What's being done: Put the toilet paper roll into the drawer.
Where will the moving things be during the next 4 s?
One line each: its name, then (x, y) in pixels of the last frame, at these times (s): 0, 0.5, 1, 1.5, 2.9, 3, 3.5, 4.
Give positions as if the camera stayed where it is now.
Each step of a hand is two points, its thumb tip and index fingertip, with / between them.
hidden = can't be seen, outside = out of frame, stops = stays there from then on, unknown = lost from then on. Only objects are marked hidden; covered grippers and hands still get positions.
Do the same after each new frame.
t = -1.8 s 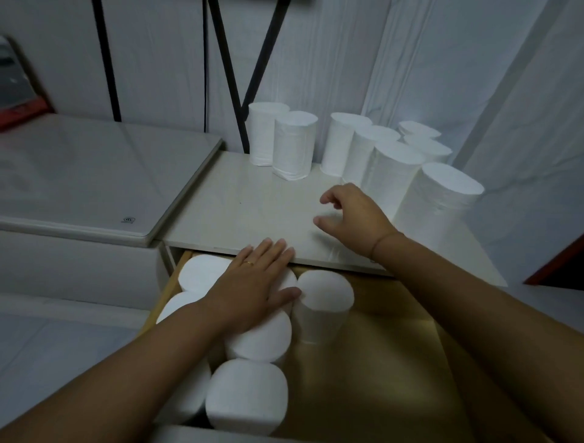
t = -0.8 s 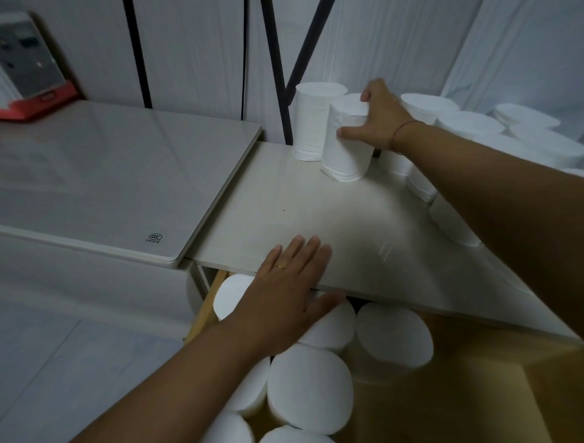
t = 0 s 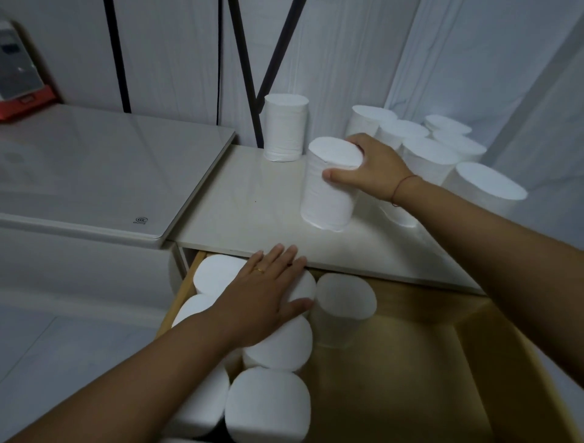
white toilet paper roll: (329, 184) (365, 269) (370, 333) (346, 350) (336, 363) (337, 361) (344, 353) (344, 353)
left hand: (311, 300)/(306, 249) (312, 351)/(313, 289) (311, 370)/(311, 301) (313, 373)/(310, 298) (324, 388)/(334, 323) (326, 386)/(334, 321) (312, 322)/(311, 262) (294, 266)/(294, 220)
right hand: (325, 172)/(342, 146) (362, 268)/(371, 212) (368, 340)/(370, 271) (346, 372)/(349, 304) (332, 366)/(335, 305) (333, 368)/(334, 305) (308, 243)/(315, 202) (282, 141)/(295, 109)

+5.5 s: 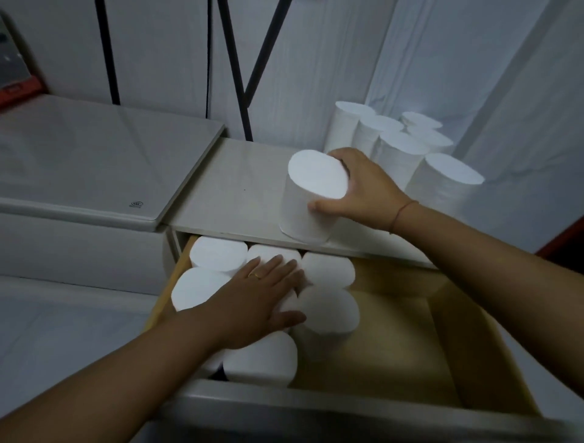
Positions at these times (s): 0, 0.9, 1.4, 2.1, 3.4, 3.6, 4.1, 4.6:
white toilet paper roll: (311, 195) (365, 359) (332, 370) (329, 375) stops
white toilet paper roll: (444, 185) (444, 185) (444, 185) (444, 185) (431, 219) (432, 253) (393, 299) (384, 295)
left hand: (301, 313)/(306, 263) (291, 357)/(308, 313) (292, 355)/(309, 314) (318, 326)/(325, 279) (354, 311)/(356, 268) (347, 318)/(350, 277) (349, 326)/(351, 277) (351, 322)/(352, 275)
right hand: (309, 203)/(324, 160) (376, 385)/(367, 311) (342, 375)/(331, 336) (356, 277)/(369, 262) (423, 208)/(447, 176) (423, 250)/(434, 198) (387, 306)/(385, 259) (389, 302)/(388, 278)

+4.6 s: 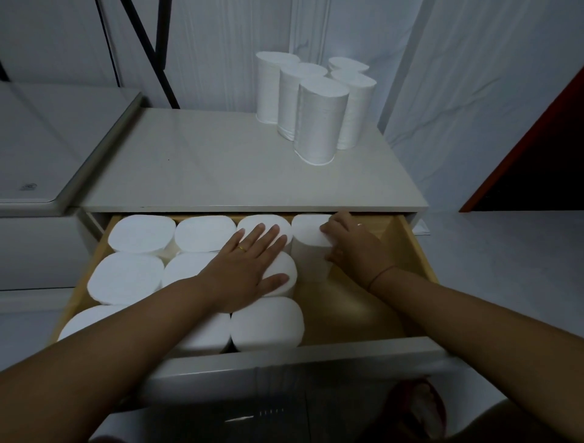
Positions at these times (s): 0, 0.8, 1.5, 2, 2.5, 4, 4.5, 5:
white toilet paper roll: (312, 243) (317, 230) stops
white toilet paper roll: (319, 121) (316, 123) (352, 220) (325, 276) (322, 281) (324, 272) stops
white toilet paper roll: (356, 110) (356, 110) (356, 110) (356, 110) (356, 110) (340, 109) (335, 120) (364, 196)
left hand: (284, 274)/(285, 230) (303, 266)/(303, 225) (305, 272)/(304, 229) (307, 296)/(306, 234) (308, 286)/(308, 235) (307, 274)/(308, 233) stops
right hand: (328, 252)/(325, 229) (299, 103)/(333, 81) (365, 216)/(350, 161) (324, 293)/(319, 238) (321, 304)/(327, 253) (334, 101)/(374, 69) (330, 112)/(363, 92) (367, 199)/(375, 145)

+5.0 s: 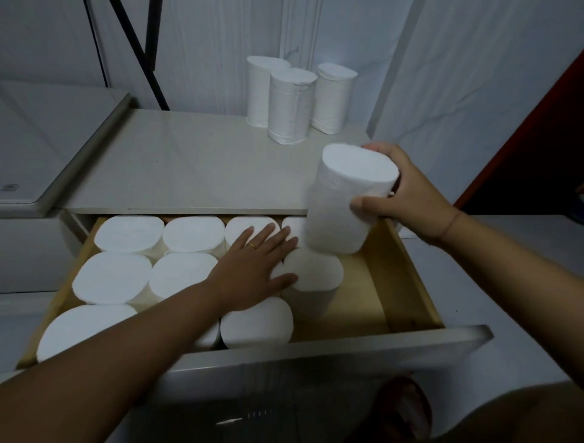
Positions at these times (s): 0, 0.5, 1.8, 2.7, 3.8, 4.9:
white toilet paper roll: (348, 198) (348, 289) (321, 321) (325, 331) stops
white toilet paper roll: (291, 106) (291, 106) (291, 106) (283, 105) (315, 133) (369, 235)
right hand: (353, 202)/(361, 149) (358, 302)/(343, 236) (318, 324)/(315, 305) (282, 118)/(296, 70) (321, 152)/(333, 105) (375, 251)/(371, 202)

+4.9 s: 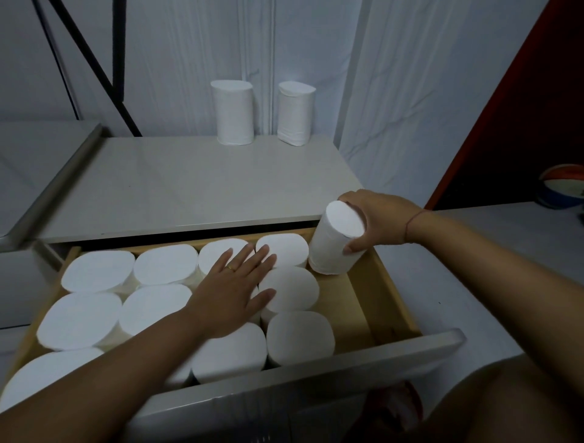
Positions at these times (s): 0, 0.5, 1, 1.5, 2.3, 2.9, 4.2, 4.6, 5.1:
white toilet paper roll: (336, 237) (327, 253) (326, 257) (326, 241) stops
white toilet paper roll: (234, 112) (234, 112) (234, 112) (234, 112) (228, 110) (232, 113) (350, 251) (362, 261) (343, 278)
left hand: (272, 288)/(273, 250) (271, 287)/(273, 250) (271, 286)/(273, 248) (270, 283)/(272, 245) (237, 240)/(232, 207) (242, 253)/(237, 215) (285, 303)/(288, 259) stops
right hand: (341, 252)/(335, 206) (326, 268)/(325, 221) (311, 245)/(323, 222) (257, 155)/(273, 124) (226, 121)/(239, 81) (221, 104)/(243, 80) (365, 259)/(349, 209) (381, 269)/(359, 221) (351, 293)/(336, 245)

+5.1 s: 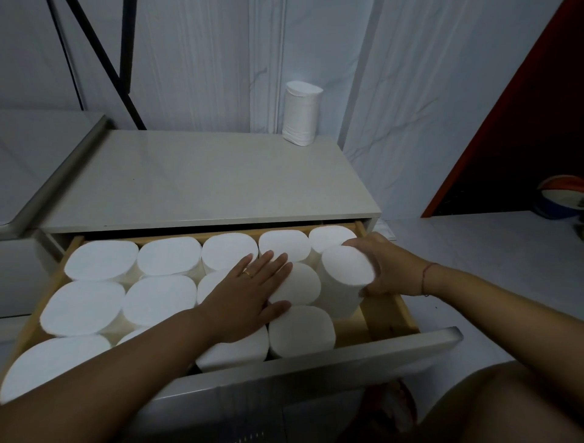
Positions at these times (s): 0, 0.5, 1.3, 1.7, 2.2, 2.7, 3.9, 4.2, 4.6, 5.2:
white toilet paper roll: (301, 113) (301, 113) (301, 113) (301, 113) (299, 113) (294, 137) (385, 294) (380, 300) (375, 309) (374, 326)
left hand: (287, 300)/(291, 257) (287, 300)/(291, 257) (270, 231)/(267, 195) (261, 206)/(254, 176) (257, 207)/(253, 176) (280, 248)/(278, 213) (296, 320)/(299, 272) (297, 320)/(299, 272) (295, 320)/(298, 272) (308, 333)/(314, 285)
right hand: (353, 293)/(340, 246) (344, 303)/(334, 259) (302, 163)/(319, 144) (292, 120)/(320, 101) (288, 102)/(312, 86) (287, 130)/(308, 103) (399, 295)/(379, 236) (390, 303)/(370, 246) (389, 328)/(363, 262) (385, 322)/(363, 294)

